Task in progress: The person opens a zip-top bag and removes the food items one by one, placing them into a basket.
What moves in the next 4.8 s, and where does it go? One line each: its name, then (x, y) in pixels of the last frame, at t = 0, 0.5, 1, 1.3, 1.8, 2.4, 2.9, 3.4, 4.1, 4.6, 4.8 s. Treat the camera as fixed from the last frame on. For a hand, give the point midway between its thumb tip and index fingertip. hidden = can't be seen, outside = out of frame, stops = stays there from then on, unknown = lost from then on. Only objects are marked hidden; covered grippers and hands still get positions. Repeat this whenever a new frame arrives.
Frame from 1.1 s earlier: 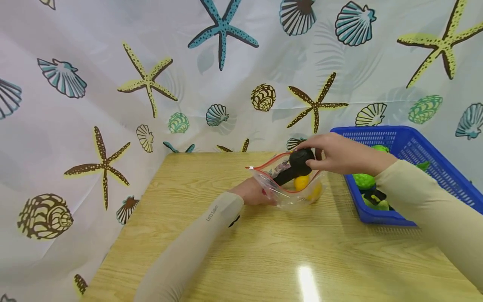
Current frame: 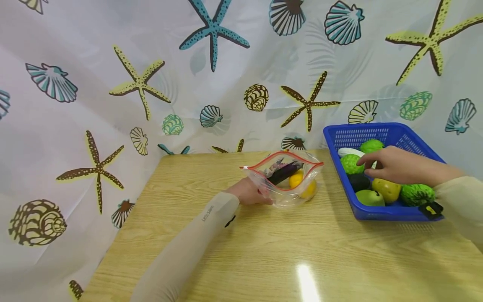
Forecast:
red apple: (263, 191) (263, 191) (263, 191) (263, 191) (263, 191) (266, 191) (270, 185) (279, 165) (362, 158) (370, 167) (373, 167)
right hand: (355, 169) (304, 162) (280, 172) (272, 187) (267, 189) (267, 189) (265, 188) (277, 163) (356, 155) (366, 163) (351, 160)

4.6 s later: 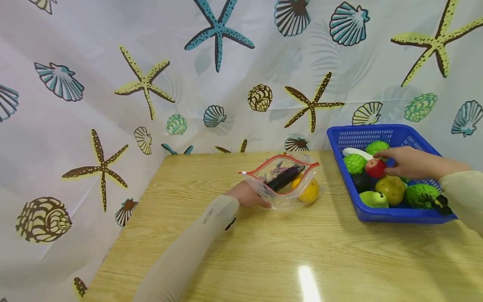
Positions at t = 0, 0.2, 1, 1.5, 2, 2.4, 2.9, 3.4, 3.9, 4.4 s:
dark purple eggplant: (284, 178) (284, 178) (284, 178) (282, 179) (281, 181) (281, 182) (286, 179) (326, 144) (394, 145) (410, 167)
right hand: (370, 164) (355, 161) (285, 177) (295, 177) (292, 175) (291, 176) (287, 168) (337, 137) (407, 141) (418, 163)

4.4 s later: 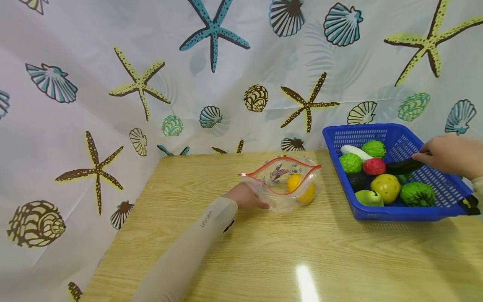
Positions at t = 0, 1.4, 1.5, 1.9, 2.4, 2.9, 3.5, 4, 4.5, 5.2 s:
dark purple eggplant: (405, 166) (395, 167) stops
yellow bell pepper: (302, 188) (302, 188) (302, 188) (297, 190) (297, 191) (297, 191) (287, 186) (326, 150) (393, 183) (400, 200)
right hand: (412, 162) (287, 184) (288, 185) (291, 187) (291, 188) (292, 187) (284, 183) (324, 150) (387, 178) (374, 181)

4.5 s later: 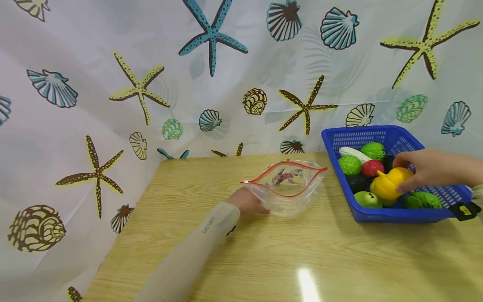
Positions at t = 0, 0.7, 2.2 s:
clear zip-top bag with red seal: (287, 187) (282, 181) (286, 175)
yellow bell pepper: (391, 185) (398, 201) (398, 201)
left hand: (269, 202) (266, 193) (277, 181)
right hand: (385, 179) (373, 182) (365, 186)

